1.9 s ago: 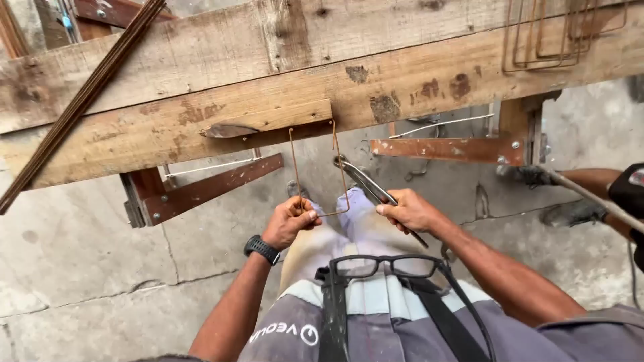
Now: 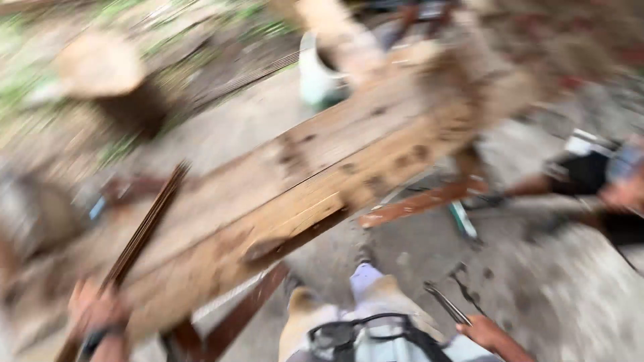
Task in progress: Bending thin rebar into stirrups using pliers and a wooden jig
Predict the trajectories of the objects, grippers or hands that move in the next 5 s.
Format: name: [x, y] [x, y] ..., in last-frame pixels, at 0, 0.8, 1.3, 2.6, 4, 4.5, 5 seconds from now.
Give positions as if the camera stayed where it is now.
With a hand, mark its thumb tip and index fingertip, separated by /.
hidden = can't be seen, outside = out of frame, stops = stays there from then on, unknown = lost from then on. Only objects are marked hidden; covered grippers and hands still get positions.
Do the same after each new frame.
long steel pincer pliers: [449, 305] [441, 330] [434, 328] [432, 332] [384, 201] [383, 211] [350, 249]
thin rebar stirrup piece: hidden hidden hidden [297, 242] [311, 241] [308, 241] [292, 248]
bundle of straight rusty rods: [121, 266] [134, 272] [130, 279] [116, 304] stops
left hand: [122, 277]/[117, 272] [121, 309]/[113, 308] [109, 307]/[108, 299] [256, 272]/[248, 275] [250, 280]/[241, 272] stops
right hand: [457, 328]/[467, 333] [460, 360]/outside [454, 356]/outside [441, 357]/outside [402, 196]/[395, 208] [410, 231]/[413, 219] [338, 283]/[341, 281]

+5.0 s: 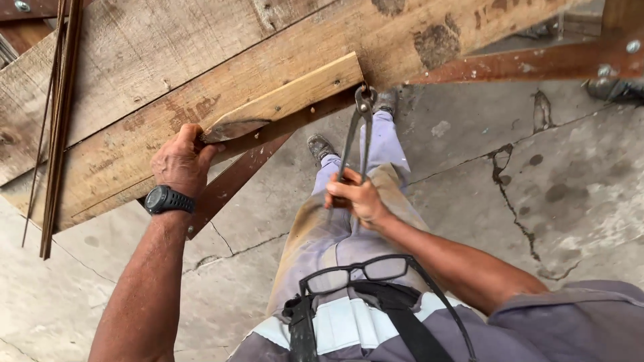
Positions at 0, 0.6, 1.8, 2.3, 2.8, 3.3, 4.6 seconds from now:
long steel pincer pliers: [356, 144] [383, 171] [388, 149] [419, 100] [423, 25] [437, 2] [434, 96]
thin rebar stirrup piece: [277, 120] [264, 129] [249, 169] [310, 110] [362, 100] [376, 77] [397, 79]
left hand: [217, 148]/[200, 135] [214, 151]/[193, 141] [253, 151]/[258, 151] [226, 176]/[212, 167] [238, 152]/[251, 155] [260, 134]/[279, 144] [257, 138]/[277, 149]
right hand: [326, 187]/[331, 182] [377, 193]/[358, 179] [365, 196]/[358, 185] [414, 160]/[422, 159] [443, 75]/[460, 74] [450, 50]/[470, 38] [470, 139]/[490, 127]

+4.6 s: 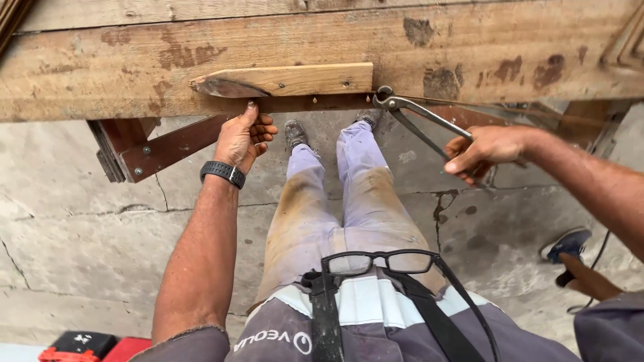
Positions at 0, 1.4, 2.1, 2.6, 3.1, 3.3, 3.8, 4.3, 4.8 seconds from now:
long steel pincer pliers: [428, 126] [392, 171] [410, 160] [436, 96] [413, 45] [420, 43] [456, 81] [440, 132] [440, 122]
thin rebar stirrup piece: [402, 99] [370, 106] [362, 106] [339, 103] [332, 99] [338, 95] stops
left hand: [254, 101]/[270, 120] [255, 97]/[274, 118] [254, 113]/[262, 125] [293, 189]/[298, 173] [305, 108]/[318, 124] [311, 103]/[321, 122] stops
right hand: [444, 173]/[462, 169] [360, 198]/[353, 190] [383, 202]/[386, 203] [425, 156]/[440, 150] [417, 92]/[431, 82] [421, 90]/[439, 81] [459, 123]/[461, 128] [464, 150]/[443, 148] [471, 134]/[464, 163]

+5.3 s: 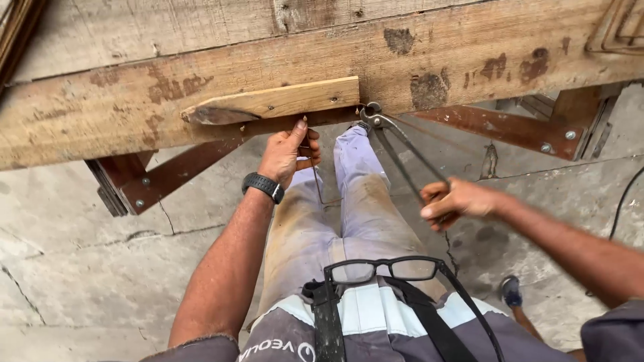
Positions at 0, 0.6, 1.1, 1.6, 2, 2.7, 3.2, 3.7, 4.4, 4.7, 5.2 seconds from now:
long steel pincer pliers: [408, 156] [343, 166] [331, 162] [339, 172] [390, 165] [454, 156] [408, 120] [389, 45] [444, 108] [437, 132] [431, 124]
thin rebar stirrup piece: [334, 116] [340, 135] [331, 137] [335, 144] [340, 150] [351, 163] [311, 147] [308, 141] stops
left hand: [304, 119]/[317, 135] [306, 118]/[320, 137] [307, 120]/[319, 142] [305, 125]/[321, 153] [309, 129]/[322, 158] [321, 137]/[326, 152] [224, 107]/[251, 125] [241, 133]/[259, 160] [246, 125]/[267, 146] [244, 126]/[267, 151] [243, 128]/[266, 153]
right hand: [422, 214]/[426, 210] [304, 215]/[305, 211] [289, 205]/[291, 200] [313, 217]/[304, 203] [370, 206]/[375, 202] [401, 213]/[410, 204] [414, 196]/[418, 183] [388, 108]/[395, 99] [455, 142]/[448, 147] [455, 149]/[437, 142] [450, 133]/[438, 150]

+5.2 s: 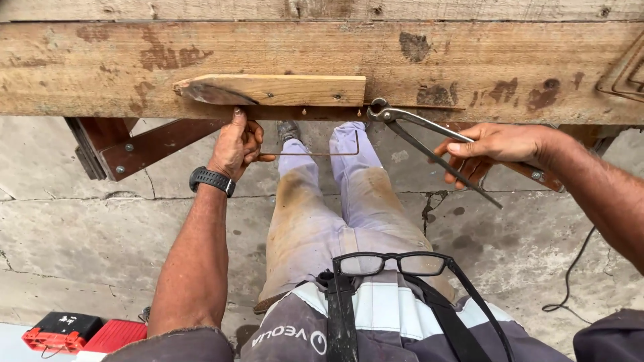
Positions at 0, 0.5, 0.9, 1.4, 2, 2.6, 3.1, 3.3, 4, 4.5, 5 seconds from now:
long steel pincer pliers: [433, 136] [412, 152] [353, 164] [330, 155] [333, 157] [388, 144] [393, 148] [407, 142] [396, 63] [394, 56] [437, 153]
thin rebar stirrup piece: [304, 129] [306, 128] [311, 127] [305, 129] [306, 126] [312, 125] [306, 137] [309, 153] [336, 161] [338, 159] [337, 156]
left hand: [241, 108]/[261, 137] [244, 105]/[266, 137] [247, 103]/[273, 135] [243, 102]/[270, 132] [243, 102]/[272, 127] [247, 101]/[266, 127] [247, 112]/[258, 128] [239, 142]/[253, 141] [311, 127]/[317, 145] [313, 116]/[321, 133] [311, 114]/[322, 129]
right hand: [451, 149]/[435, 162] [410, 191]/[421, 196] [323, 194]/[322, 197] [293, 173]/[290, 175] [299, 174]/[293, 178] [374, 168]/[371, 167] [365, 175]/[369, 170] [372, 194]/[379, 187] [387, 113]/[407, 105] [385, 106]/[410, 98] [455, 173]/[436, 163]

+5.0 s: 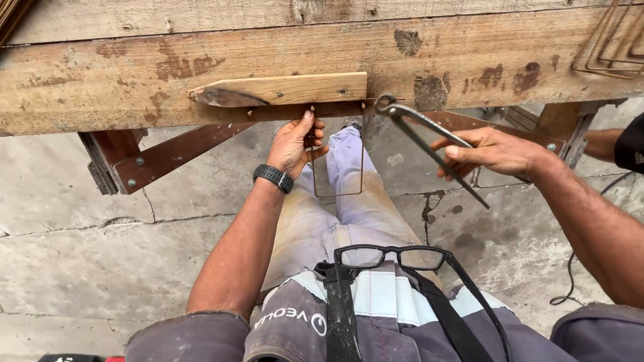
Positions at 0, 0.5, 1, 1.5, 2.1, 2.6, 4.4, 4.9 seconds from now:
long steel pincer pliers: [431, 136] [429, 123] [427, 122] [371, 160] [346, 162] [398, 191] hidden hidden
bundle of straight rusty rods: [12, 18] [12, 18] [12, 18] [12, 18] [12, 18] [12, 18] [12, 18] outside
left hand: [310, 111]/[322, 125] [309, 112]/[319, 126] [309, 112]/[317, 128] [312, 109]/[323, 126] [323, 153]/[324, 156] [322, 184]/[324, 182] [553, 102]/[539, 92] outside
right hand: [450, 151]/[431, 147] [449, 135]/[432, 141] [444, 133]/[448, 148] [352, 198]/[359, 192] [324, 187]/[320, 183] [393, 200]/[393, 198] unknown

